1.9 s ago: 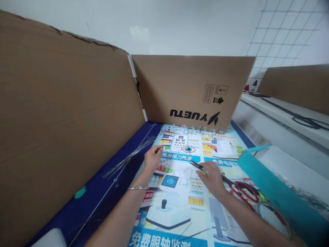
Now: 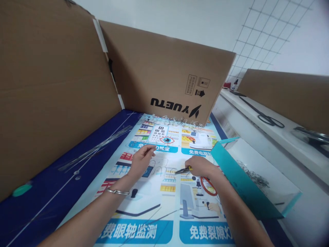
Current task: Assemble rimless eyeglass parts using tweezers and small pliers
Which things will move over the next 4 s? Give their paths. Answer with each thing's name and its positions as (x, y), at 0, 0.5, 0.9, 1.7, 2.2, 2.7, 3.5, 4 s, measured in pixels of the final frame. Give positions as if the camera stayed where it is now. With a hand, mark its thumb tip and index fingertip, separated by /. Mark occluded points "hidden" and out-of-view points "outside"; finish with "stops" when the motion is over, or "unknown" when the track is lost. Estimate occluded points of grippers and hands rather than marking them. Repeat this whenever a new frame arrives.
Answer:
small yellow-handled pliers: (185, 170) (176, 168) (192, 166) (186, 163) stops
thin metal wire piece: (159, 147) (158, 148) (151, 144) (150, 159) (149, 161) (149, 160) hidden hidden
left hand: (154, 150)/(156, 147) (153, 150)/(156, 147) (147, 145)/(149, 142) (146, 163)/(150, 162) (144, 164)/(148, 164) (144, 162)/(147, 162) (155, 166)/(161, 162) (151, 167)/(157, 163)
right hand: (194, 170)/(188, 170) (185, 168)/(180, 168) (201, 167)/(196, 167) (195, 162)/(191, 163) stops

